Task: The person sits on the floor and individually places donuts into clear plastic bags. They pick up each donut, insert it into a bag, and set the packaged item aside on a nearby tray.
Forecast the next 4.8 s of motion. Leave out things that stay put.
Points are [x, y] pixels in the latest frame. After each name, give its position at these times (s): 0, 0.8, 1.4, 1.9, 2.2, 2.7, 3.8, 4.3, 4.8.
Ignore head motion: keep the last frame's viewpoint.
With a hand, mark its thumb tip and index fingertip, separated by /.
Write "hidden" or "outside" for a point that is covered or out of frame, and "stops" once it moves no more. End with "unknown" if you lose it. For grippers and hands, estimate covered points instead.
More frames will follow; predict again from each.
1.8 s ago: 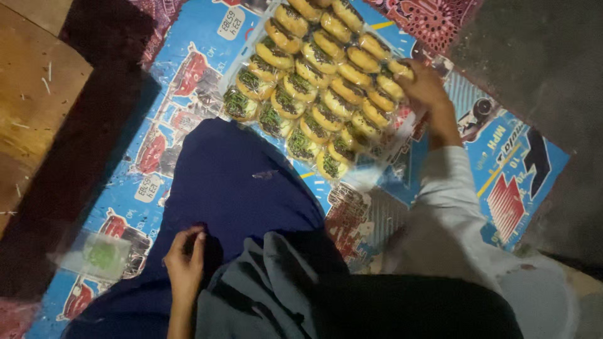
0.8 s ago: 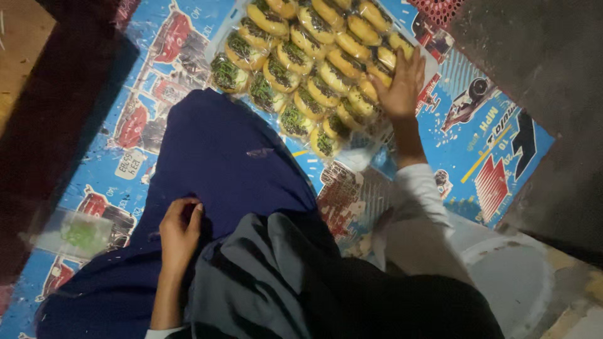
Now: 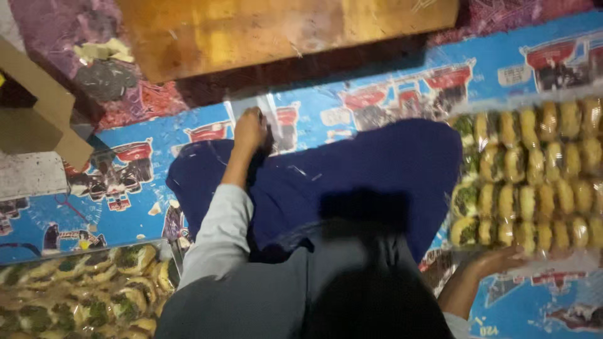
clear plastic bag with green logo: [256, 118] [263, 106] [230, 102] [191, 78] [141, 63] [123, 71] hidden hidden [206, 90]
left hand: [264, 118]/[262, 113] [245, 97]/[248, 81] [214, 91]/[202, 82] [172, 90]/[159, 67] [114, 73]/[103, 64] [89, 84]/[95, 59] unknown
right hand: [527, 239]/[532, 244] [271, 89]/[285, 72] [232, 101]/[227, 93] [186, 97]/[167, 63] [133, 24]/[137, 2] [142, 12]/outside unknown

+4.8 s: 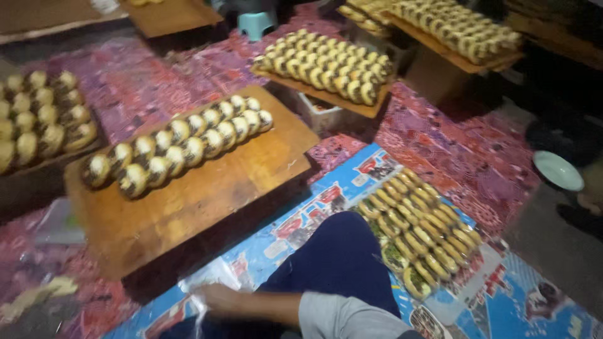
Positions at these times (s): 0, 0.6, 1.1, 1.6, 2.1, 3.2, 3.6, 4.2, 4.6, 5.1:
chocolate and cheese topped donut: hidden outside outside [262, 274] hidden [257, 290] stops
chocolate and cheese topped donut: [133, 180] [133, 180] [133, 180] [133, 180] [133, 180] [133, 180] [147, 202] [114, 282] [118, 282] outside
clear plastic bag with green logo: [205, 287] outside outside [252, 274] hidden hidden [270, 285] stops
clear plastic bag with green logo: [209, 306] [209, 306] [209, 306] [209, 306] [216, 295] [130, 280] [95, 287] [84, 286] [96, 291] outside
left hand: [179, 320]/[169, 322] outside outside [216, 289]/[205, 282] [222, 290]/[219, 284] [154, 275]/[147, 271] [88, 306]/[99, 288] [99, 312]/[106, 280] [178, 285]/[159, 286] outside
right hand: [210, 295]/[192, 287] outside outside [264, 260]/[264, 263] [235, 270]/[237, 263] [178, 298]/[158, 286] [169, 214]/[157, 178] [147, 297]/[132, 260] [155, 285]/[140, 256] outside

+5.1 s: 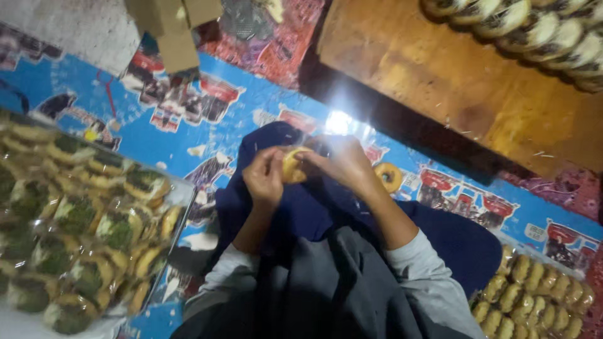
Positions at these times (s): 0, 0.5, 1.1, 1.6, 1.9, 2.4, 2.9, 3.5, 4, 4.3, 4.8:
chocolate and cheese topped donut: [294, 165] [281, 187] [296, 179] [289, 154] [292, 167] [360, 164] [390, 172] stops
clear plastic bag with green logo: [296, 162] [283, 185] [297, 175] [290, 154] [291, 168] [359, 164] [390, 172] stops
clear plastic bag with green logo: [345, 130] [345, 130] [345, 130] [345, 130] [345, 130] [345, 130] [350, 144] [364, 127] [385, 128] [377, 100] [336, 56]
left hand: [280, 153]/[281, 147] [275, 162]/[277, 155] [265, 167]/[261, 154] [270, 171]/[269, 176] [271, 181]/[269, 191] [329, 150]/[325, 153] [343, 131]/[345, 118] [343, 127]/[343, 107] [370, 132]/[375, 123] [349, 101]/[351, 82] [303, 46]/[326, 39]
right hand: [306, 157]/[311, 147] [279, 162]/[272, 145] [301, 181]/[295, 162] [320, 153]/[319, 163] [317, 169]/[316, 174] [369, 159]/[365, 161] [429, 163]/[445, 152] [361, 132]/[362, 127] [379, 139]/[385, 125] [359, 128]/[368, 104] [423, 31]/outside

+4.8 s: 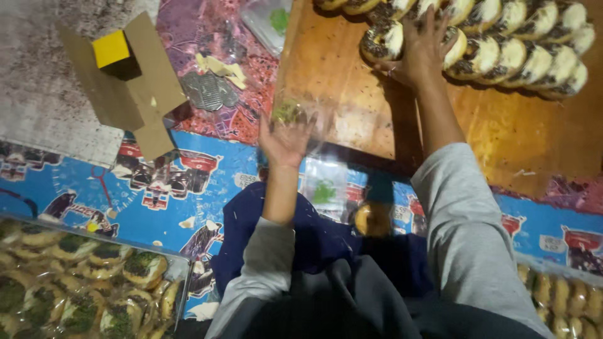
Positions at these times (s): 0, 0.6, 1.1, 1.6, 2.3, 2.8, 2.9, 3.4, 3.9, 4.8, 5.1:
chocolate and cheese topped donut: [383, 41] [318, 137] [336, 164] [326, 170] [320, 250] [349, 179] [348, 169] [355, 154] [303, 206] [279, 244] [275, 239]
clear plastic bag with green logo: [292, 120] [292, 116] [294, 124] [298, 133] [318, 148] [341, 162] [341, 162] [352, 154] [307, 208] [281, 240] [276, 239]
left hand: [260, 111]/[282, 99] [265, 125]/[276, 105] [258, 117]/[275, 98] [265, 132]/[286, 108] [295, 129]/[313, 120] [306, 140]/[329, 131] [313, 150]/[341, 132] [361, 193]/[362, 182] [309, 227]/[312, 220] [260, 235]/[263, 227] [257, 238]/[259, 228]
right hand: [382, 68]/[411, 16] [318, 165]/[340, 125] [331, 189]/[353, 153] [330, 195]/[350, 158] [336, 264]/[320, 221] [348, 208]/[371, 177] [345, 191]/[371, 164] [354, 175]/[376, 150] [317, 216]/[318, 199] [295, 199]/[289, 182] [296, 254]/[289, 216]

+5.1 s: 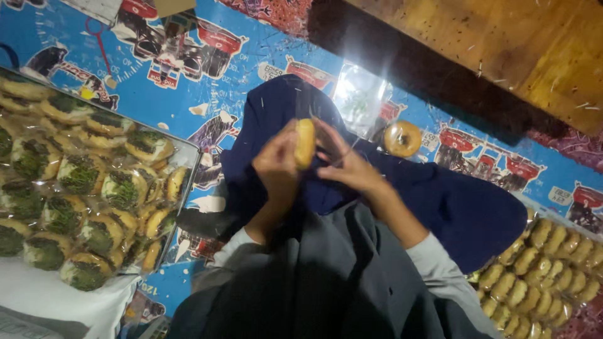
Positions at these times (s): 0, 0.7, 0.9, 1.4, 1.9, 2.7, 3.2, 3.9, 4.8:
chocolate and cheese topped donut: hidden hidden hidden hidden hidden [412, 136] [498, 182] [538, 255] outside
chocolate and cheese topped donut: [402, 138] [402, 138] [402, 138] [402, 138] [406, 136] [412, 133] [420, 153] [539, 264] [472, 338]
chocolate and cheese topped donut: [304, 144] [302, 144] [301, 128] [314, 136] [402, 140] [389, 127] [401, 149] [518, 267] [454, 330]
clear plastic bag with green logo: hidden hidden hidden hidden hidden [412, 136] [498, 182] [538, 255] outside
clear plastic bag with green logo: [402, 138] [402, 138] [402, 138] [402, 138] [406, 136] [412, 133] [420, 153] [539, 264] [472, 338]
clear plastic bag with green logo: [306, 144] [302, 144] [301, 128] [314, 136] [402, 140] [389, 127] [401, 149] [518, 267] [454, 330]
left hand: [288, 137]/[291, 128] [271, 133]/[276, 133] [271, 134]/[271, 142] [291, 140]/[289, 153] [392, 135]/[383, 137] [373, 116]/[390, 111] [387, 137]/[395, 131] [516, 246]/[507, 218] [468, 283]/[466, 277]
right hand: [323, 164]/[320, 127] [323, 122]/[319, 124] [330, 128]/[327, 131] [349, 152]/[346, 151] [411, 136]/[428, 135] [455, 143]/[469, 136] [492, 183]/[501, 168] [513, 276]/[530, 245] [450, 319]/[481, 337]

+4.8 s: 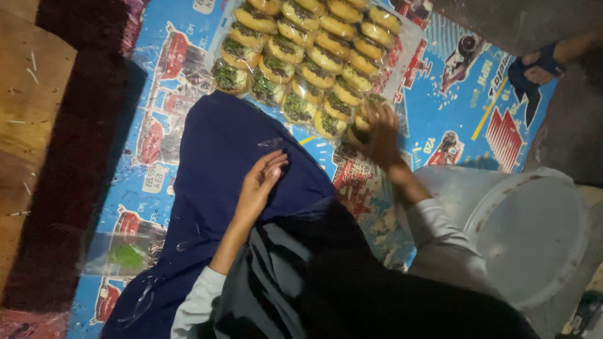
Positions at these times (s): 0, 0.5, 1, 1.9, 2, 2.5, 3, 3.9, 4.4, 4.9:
clear plastic bag with green logo: [122, 255] [122, 255] [122, 255] [113, 248] [106, 247] [61, 291] outside outside outside outside
left hand: [277, 168]/[280, 153] [278, 169]/[281, 155] [219, 202]/[223, 188] [92, 259]/[88, 257] [115, 260]/[108, 259] [55, 302]/[30, 312] outside outside outside outside
right hand: [345, 140]/[367, 106] [382, 106]/[385, 98] [362, 92]/[371, 70] [146, 232]/[121, 207] [80, 280]/[31, 239] [59, 319]/[30, 316] outside outside outside outside

